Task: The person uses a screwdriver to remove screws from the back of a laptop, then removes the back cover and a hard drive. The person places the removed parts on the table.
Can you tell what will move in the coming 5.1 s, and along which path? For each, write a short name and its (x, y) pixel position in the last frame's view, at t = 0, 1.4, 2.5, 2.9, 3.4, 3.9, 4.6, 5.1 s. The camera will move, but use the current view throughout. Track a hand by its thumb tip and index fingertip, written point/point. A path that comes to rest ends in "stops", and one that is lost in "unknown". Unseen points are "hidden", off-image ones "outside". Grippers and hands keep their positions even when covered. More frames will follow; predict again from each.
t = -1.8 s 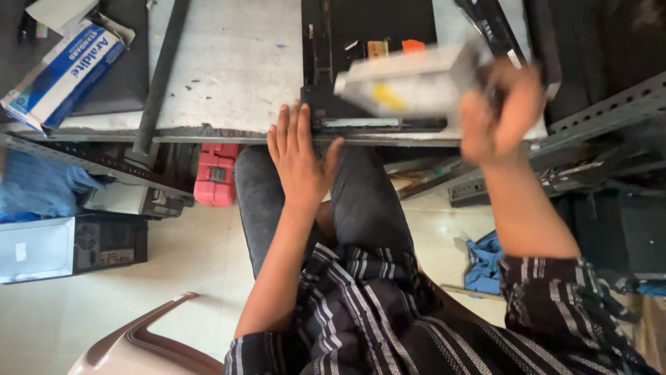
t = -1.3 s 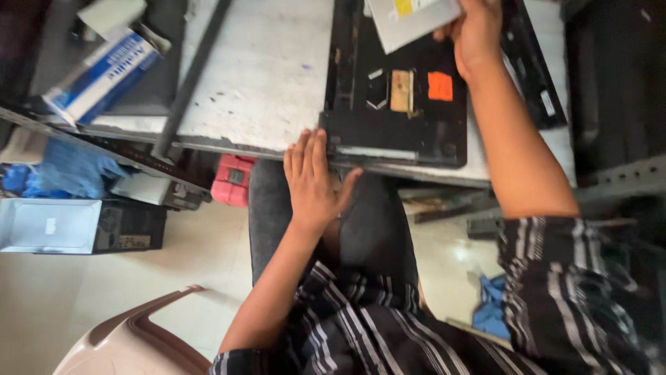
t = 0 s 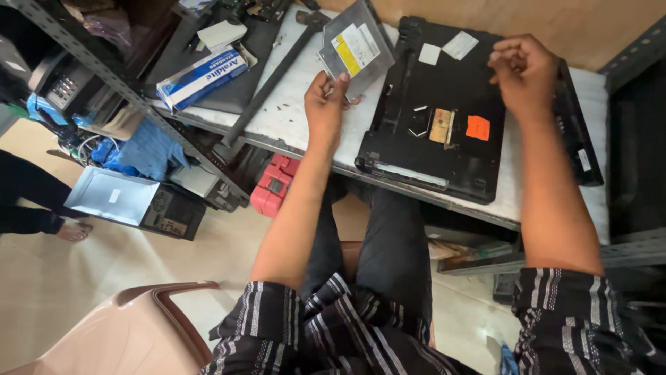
silver optical drive with yellow label: (357, 48) (359, 57) (324, 52) (331, 52) (329, 55) (327, 58) (325, 59) (331, 55)
left hand: (345, 73)/(348, 74) (338, 76)/(337, 66) (318, 83)/(301, 62) (319, 79)/(310, 58) (316, 77)/(300, 59) (308, 83)/(294, 59) (307, 80)/(294, 60) (314, 81)/(311, 61)
right hand: (493, 54)/(496, 45) (487, 63)/(490, 60) (485, 65)/(487, 62) stops

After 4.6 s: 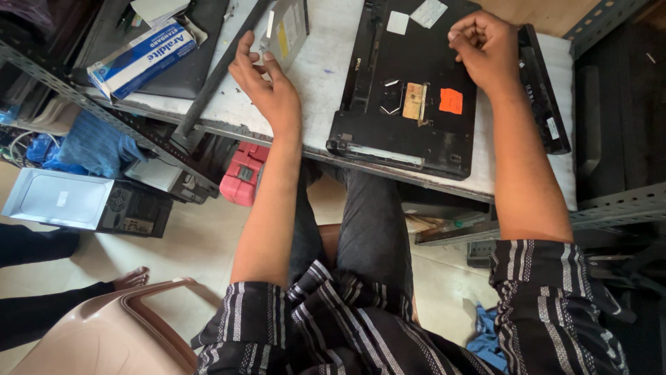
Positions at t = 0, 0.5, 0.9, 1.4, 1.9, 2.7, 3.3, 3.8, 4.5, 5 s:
silver optical drive with yellow label: (285, 30) (292, 26) (288, 33) (290, 36) (300, 38) (300, 45) stops
long black laptop battery: (542, 91) (542, 91) (542, 91) (542, 91) (542, 91) (542, 91) (542, 91) (538, 90) (532, 88) (556, 86)
left hand: (268, 55)/(251, 33) (275, 57)/(269, 34) (287, 56)/(267, 32) (294, 64)/(263, 35) (295, 67)/(270, 38) (306, 65)/(288, 41) (348, 99)/(357, 70) (344, 99)/(355, 71) (340, 99)/(351, 72) (339, 97)/(349, 72)
right hand: (451, 33)/(453, 32) (451, 34)/(453, 32) (451, 33)/(452, 34) (448, 35)/(450, 35) (448, 35)/(450, 35) (446, 38)/(450, 38) (447, 38)/(450, 38) (485, 43)/(488, 36) (506, 90)/(543, 55) (534, 88)/(564, 56)

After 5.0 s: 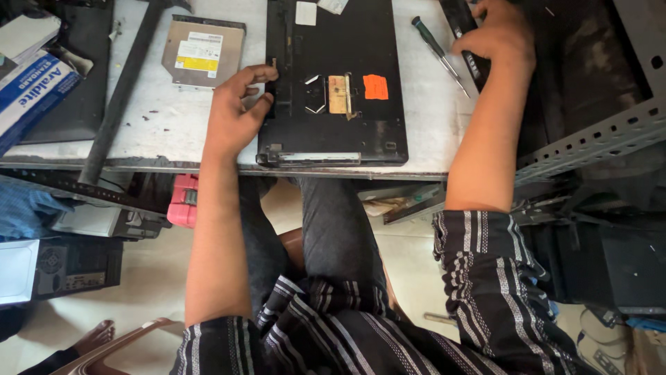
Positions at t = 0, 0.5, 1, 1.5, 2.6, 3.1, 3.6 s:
long black laptop battery: (473, 50) (458, 50) stops
right hand: (458, 53)/(478, 17) (443, 41)/(459, 28) (432, 52)/(453, 24) (436, 52)/(449, 29) unknown

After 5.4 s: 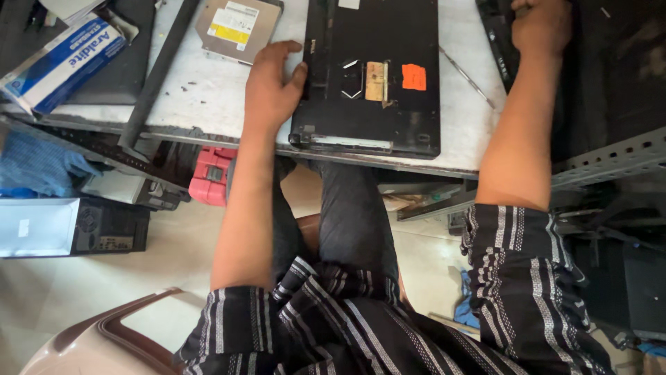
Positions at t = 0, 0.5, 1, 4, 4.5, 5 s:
left hand: (300, 69)/(292, 48) (289, 57)/(285, 44) (298, 61)/(293, 48) (304, 62)/(299, 54) (303, 62)/(298, 54) (298, 61)/(293, 55)
right hand: (519, 1)/outside (525, 4)/outside (477, 19)/(494, 4) unknown

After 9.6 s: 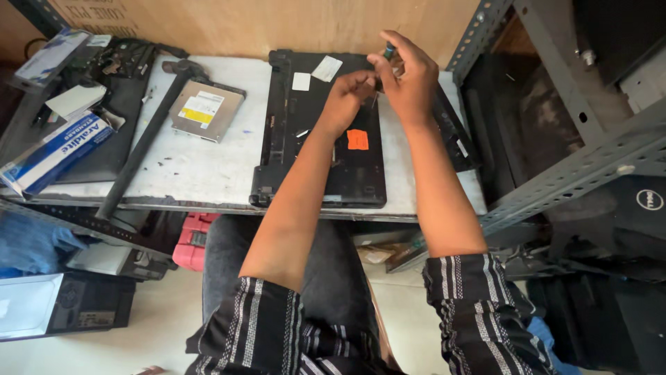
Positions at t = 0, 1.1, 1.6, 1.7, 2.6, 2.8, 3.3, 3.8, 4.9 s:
small screwdriver with dark green handle: (382, 71) (388, 66) stops
left hand: (376, 76)/(388, 76) (387, 81)/(387, 76) (387, 76)/(392, 71) (387, 74)/(395, 70) (390, 79)/(392, 73) (390, 79)/(392, 78) (386, 77)/(390, 77) (388, 78)/(391, 80) (392, 81)/(386, 80)
right hand: (373, 57)/(385, 34) (388, 51)/(386, 32) (396, 46)/(392, 25) (401, 43)/(394, 22) (393, 46)/(394, 22) (392, 45)/(393, 24) (388, 51)/(391, 21) stops

